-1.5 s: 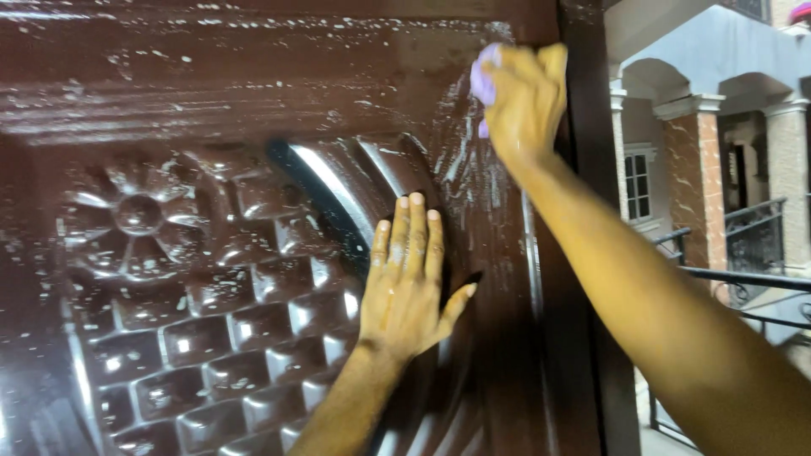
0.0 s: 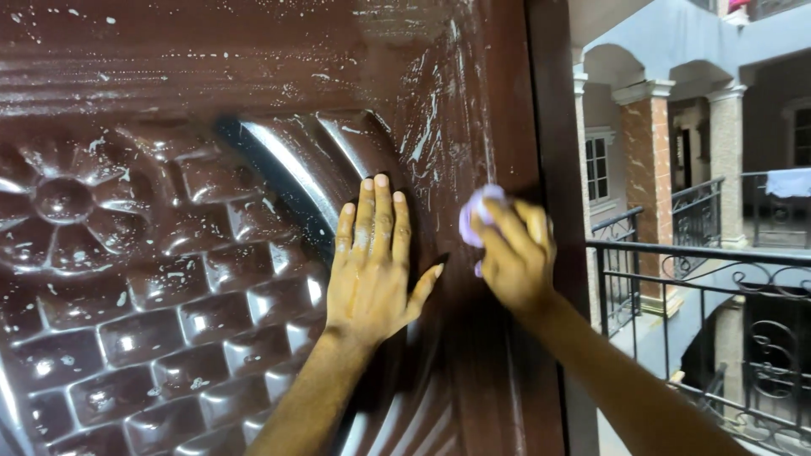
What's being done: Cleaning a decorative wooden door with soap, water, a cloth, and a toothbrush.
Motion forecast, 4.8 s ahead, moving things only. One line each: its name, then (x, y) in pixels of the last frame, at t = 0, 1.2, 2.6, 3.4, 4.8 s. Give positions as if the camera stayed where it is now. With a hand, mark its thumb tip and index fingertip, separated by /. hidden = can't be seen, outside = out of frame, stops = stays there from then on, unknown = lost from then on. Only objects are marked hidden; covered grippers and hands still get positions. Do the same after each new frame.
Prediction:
purple cloth: (482, 218) (475, 237) (354, 344) (239, 231) (245, 222)
left hand: (440, 264)/(393, 191) (442, 269)/(395, 196) (367, 443)/(313, 368) (308, 420)/(240, 351) outside/(87, 398)
right hand: (492, 232)/(476, 216) (486, 255)/(471, 235) (366, 366)/(348, 347) (288, 266)/(248, 223) (276, 257)/(246, 225)

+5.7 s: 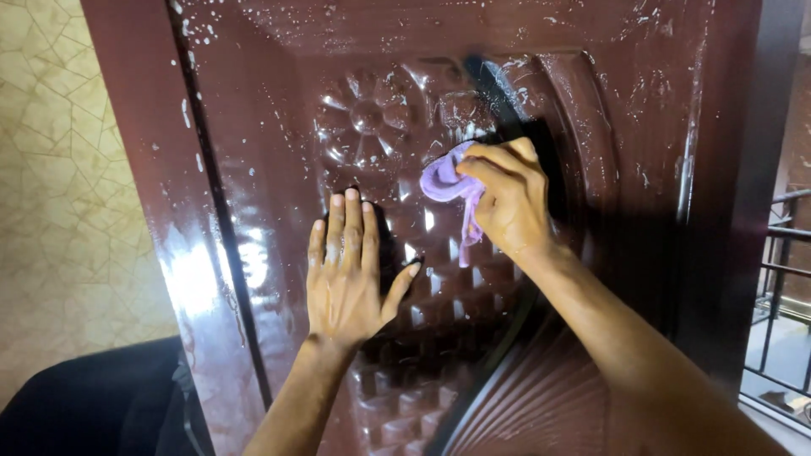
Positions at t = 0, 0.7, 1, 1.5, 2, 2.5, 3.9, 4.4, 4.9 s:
purple cloth: (454, 180) (413, 133) (420, 159) (441, 165) (512, 174) (386, 189) (411, 201) (517, 212) (513, 213)
left hand: (416, 265)/(363, 204) (406, 251)/(356, 191) (407, 248)/(353, 188) (396, 243)/(352, 187) (394, 248)/(347, 191) (380, 254)/(331, 197) (371, 258)/(319, 207) (369, 259)/(315, 214) (367, 266)/(317, 220)
right hand: (486, 179)/(463, 164) (441, 136)/(428, 113) (423, 179)/(424, 152) (453, 174)/(441, 158) (515, 184)/(517, 171) (398, 195)/(398, 181) (425, 209)/(413, 195) (525, 223)/(515, 204) (519, 218)/(511, 200)

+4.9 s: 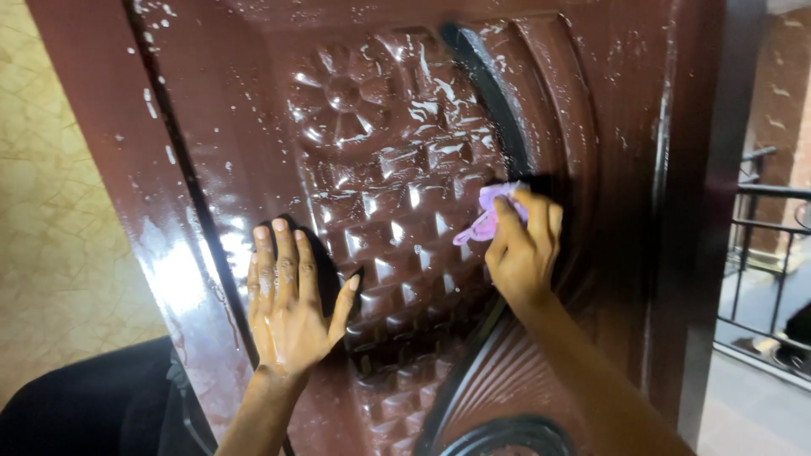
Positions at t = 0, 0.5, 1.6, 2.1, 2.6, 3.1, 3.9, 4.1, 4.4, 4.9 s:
purple cloth: (499, 209) (392, 231) (422, 270) (487, 243) (323, 271) (400, 307) (471, 257) (405, 253) (327, 234) (268, 117)
left hand: (351, 276)/(295, 231) (300, 290)/(296, 241) (297, 300)/(281, 254) (296, 299)/(282, 255) (306, 305)/(292, 257) (310, 308)/(293, 271) (319, 319)/(301, 283) (323, 318)/(305, 280) (318, 316)/(305, 276) (309, 311)/(292, 274)
right hand: (506, 214)/(497, 196) (401, 240)/(399, 221) (440, 282)/(422, 267) (497, 260)/(490, 235) (318, 296)/(317, 279) (400, 328)/(396, 318) (450, 278)/(470, 245) (391, 278)/(392, 246) (322, 273)/(311, 232) (274, 153)/(267, 97)

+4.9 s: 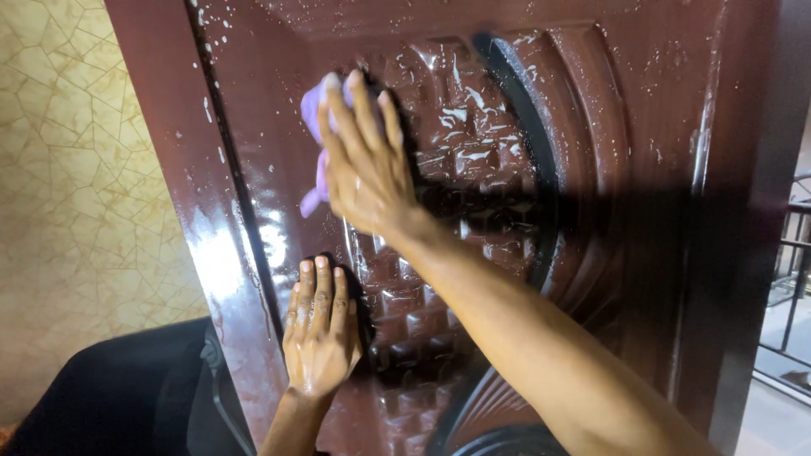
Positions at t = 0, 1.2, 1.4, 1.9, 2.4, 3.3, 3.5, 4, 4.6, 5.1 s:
purple cloth: (324, 120) (543, 203) (519, 120) (547, 88) (558, 299) (630, 267) (625, 277) outside (653, 133) outside
left hand: (349, 302)/(336, 266) (391, 282)/(359, 243) (389, 282)/(359, 245) (377, 282)/(349, 248) (387, 276)/(359, 242) (514, 270)/(495, 221) (567, 277)/(554, 224) (605, 258)/(590, 203) (598, 267)/(585, 214) (525, 251)/(500, 192)
right hand: (328, 154)/(325, 102) (540, 227)/(543, 196) (535, 132)/(521, 101) (567, 96)/(558, 78) (561, 324)/(563, 285) (629, 287)/(621, 264) (622, 288)/(622, 260) (645, 30)/outside (662, 151)/(653, 120) outside

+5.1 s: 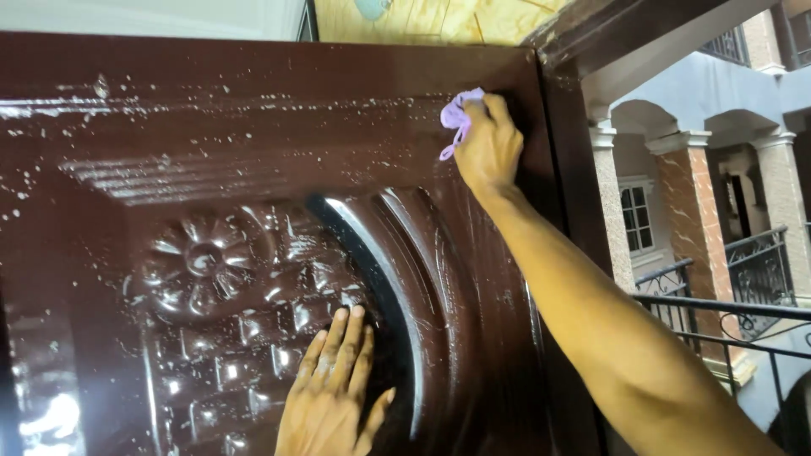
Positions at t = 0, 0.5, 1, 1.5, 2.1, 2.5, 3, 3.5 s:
purple cloth: (460, 114) (357, 118) (77, 136) (50, 271) (256, 245) (156, 360) (233, 415) outside
left hand: (394, 392)/(364, 328) (282, 423)/(241, 356) outside/(60, 420) outside outside outside outside outside
right hand: (478, 128)/(472, 104) (369, 128)/(362, 110) (104, 155)/(82, 126) (54, 293)/(25, 270) (256, 273)/(247, 240) (168, 376)/(142, 341) (250, 440)/(219, 411) outside

